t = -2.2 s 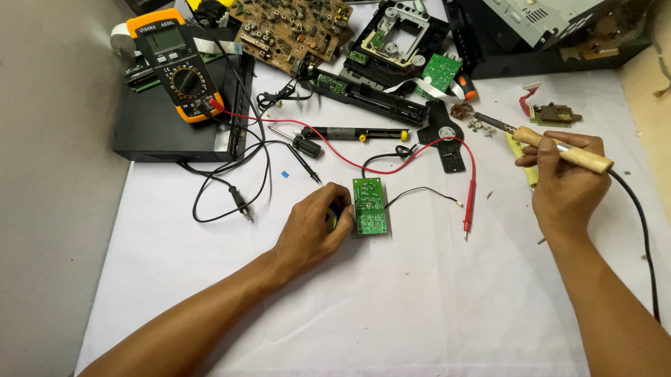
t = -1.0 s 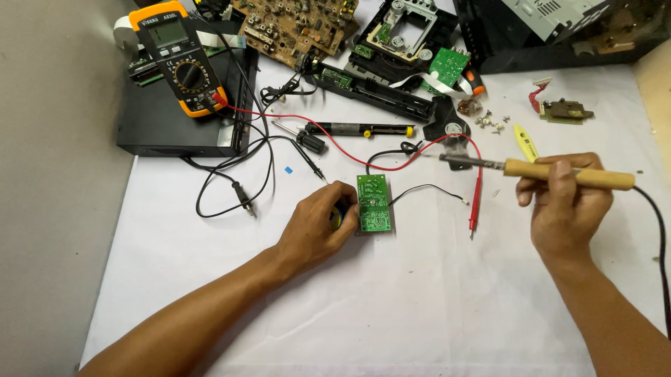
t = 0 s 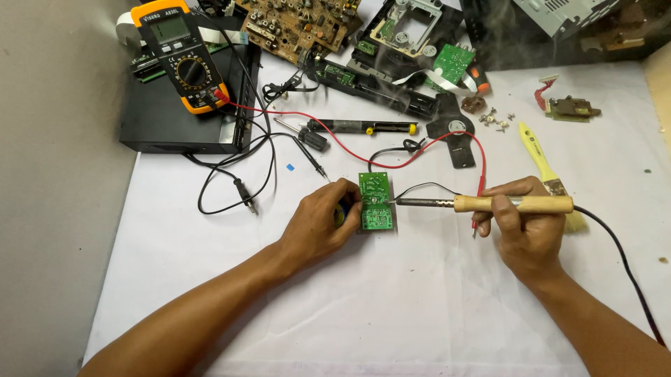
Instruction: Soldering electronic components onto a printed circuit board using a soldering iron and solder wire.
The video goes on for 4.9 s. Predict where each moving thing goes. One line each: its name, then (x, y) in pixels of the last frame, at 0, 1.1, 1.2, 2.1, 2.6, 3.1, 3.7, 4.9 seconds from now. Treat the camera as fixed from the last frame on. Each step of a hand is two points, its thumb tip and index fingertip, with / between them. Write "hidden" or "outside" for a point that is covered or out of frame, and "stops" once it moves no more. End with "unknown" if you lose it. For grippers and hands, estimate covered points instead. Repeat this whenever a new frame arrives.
right hand: (498, 193)/(497, 198) (495, 195)/(492, 199) (494, 196)/(491, 199) (495, 198)/(493, 200) (495, 199)/(493, 200) (494, 201)/(493, 201) (494, 203)/(492, 204) (491, 218)/(488, 212)

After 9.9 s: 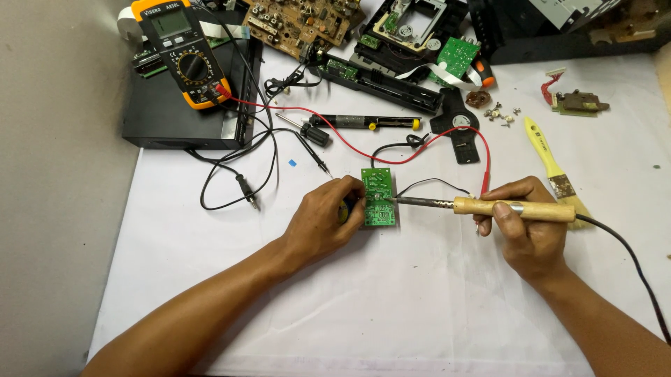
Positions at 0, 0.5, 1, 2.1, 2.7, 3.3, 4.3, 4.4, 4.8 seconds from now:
soldering iron with wooden handle: (475, 206) (475, 206) (475, 206) (508, 185) (498, 186) (486, 193) stops
spool of solder wire: (342, 210) (341, 211) (342, 211) (336, 189) (340, 203) stops
left hand: (361, 203)/(361, 196) (361, 203)/(361, 197) (361, 202)/(360, 197) (363, 178)/(361, 180) (364, 194)/(363, 191) (366, 198)/(366, 196) stops
right hand: (498, 202)/(493, 200) (497, 202)/(494, 200) (498, 202)/(494, 201) (540, 177)/(524, 184) (530, 174)/(514, 183) (513, 181)/(504, 190) (509, 181)/(496, 190) stops

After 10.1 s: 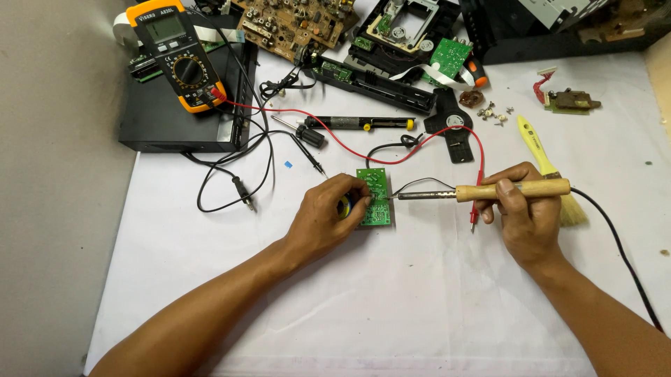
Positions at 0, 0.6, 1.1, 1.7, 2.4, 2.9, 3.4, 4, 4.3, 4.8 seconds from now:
soldering iron with wooden handle: (477, 193) (477, 193) (478, 192) (481, 191) (478, 191) (479, 192) (479, 193) (480, 191) (498, 180) (525, 165)
spool of solder wire: (343, 205) (343, 205) (343, 205) (345, 207) (346, 207) (348, 208) (349, 208) (341, 203) (337, 201) (330, 198)
left hand: (365, 199)/(365, 196) (364, 199)/(365, 194) (364, 199)/(364, 194) (365, 197)/(365, 194) (367, 198)/(368, 195) (367, 200)/(369, 196) (368, 199)/(370, 195) (360, 194)/(359, 192) (359, 191)/(351, 193) (344, 189)/(345, 195)
right hand: (502, 181)/(495, 188) (503, 180)/(497, 189) (504, 180)/(496, 187) (506, 179)/(495, 186) (504, 180)/(501, 190) (505, 181)/(500, 189) (504, 180)/(499, 190) (507, 180)/(498, 188) (531, 167)/(515, 177) (564, 152)/(541, 166)

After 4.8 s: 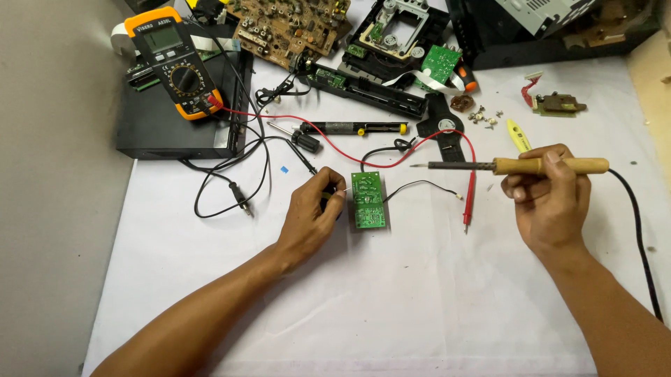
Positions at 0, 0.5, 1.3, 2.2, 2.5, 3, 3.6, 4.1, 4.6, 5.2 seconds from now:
soldering iron with wooden handle: (514, 167) (568, 126) (563, 128) (566, 121) (565, 123) (561, 127) (545, 129) (542, 128) (558, 123) (515, 168)
spool of solder wire: (325, 201) (313, 195) (311, 200) (313, 191) (312, 188) (317, 190) (316, 187) (317, 189) (314, 189) (320, 206)
left hand: (339, 193)/(340, 198) (333, 180)/(336, 182) (329, 176)/(329, 182) (328, 177)/(331, 180) (331, 174)/(333, 176) (334, 176)/(334, 181) (333, 176)/(334, 177) (334, 179)/(336, 179) (332, 178)/(332, 180) (337, 205)/(339, 204)
right hand: (550, 154)/(529, 167) (590, 123)/(587, 127) (590, 122)/(583, 130) (583, 118)/(585, 124) (583, 120)/(583, 126) (585, 121)/(581, 127) (564, 122)/(566, 131) (559, 123)/(564, 132) (586, 120)/(585, 126) (550, 154)/(544, 172)

